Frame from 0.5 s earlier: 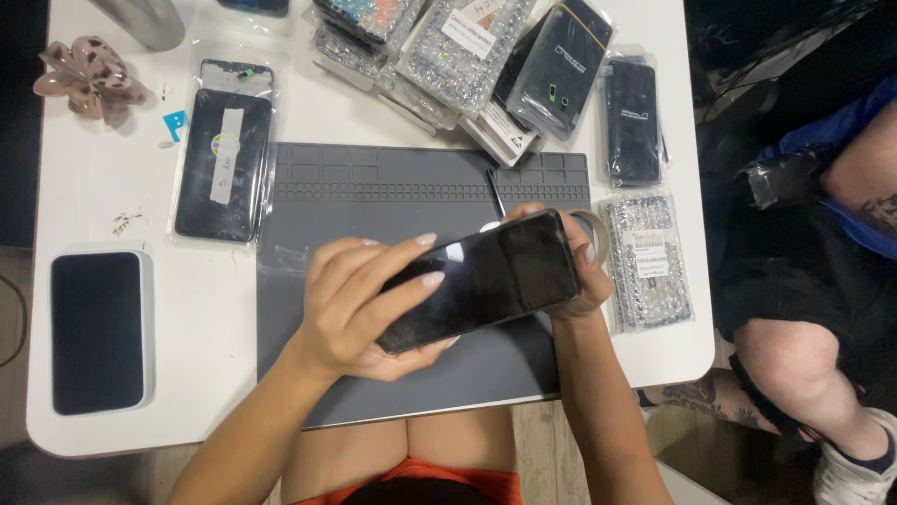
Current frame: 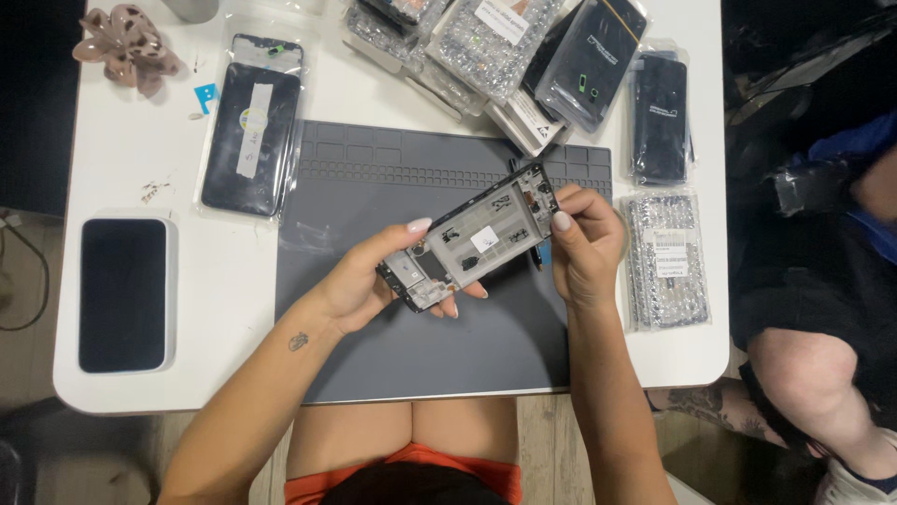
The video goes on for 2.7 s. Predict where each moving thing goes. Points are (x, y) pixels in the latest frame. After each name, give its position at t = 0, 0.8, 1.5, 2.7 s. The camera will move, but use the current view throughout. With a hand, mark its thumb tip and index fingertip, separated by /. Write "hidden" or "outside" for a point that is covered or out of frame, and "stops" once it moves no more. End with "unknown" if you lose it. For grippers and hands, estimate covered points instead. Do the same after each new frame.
phone screen assembly with metal frame: (469, 236) (447, 207) (465, 243) (464, 235)
left hand: (419, 229)/(483, 255) (435, 239)/(418, 198) (440, 269)/(437, 209) (427, 228)/(433, 186)
right hand: (557, 214)/(559, 215) (512, 216)/(532, 211) (464, 254)/(500, 226) (458, 243)/(488, 222)

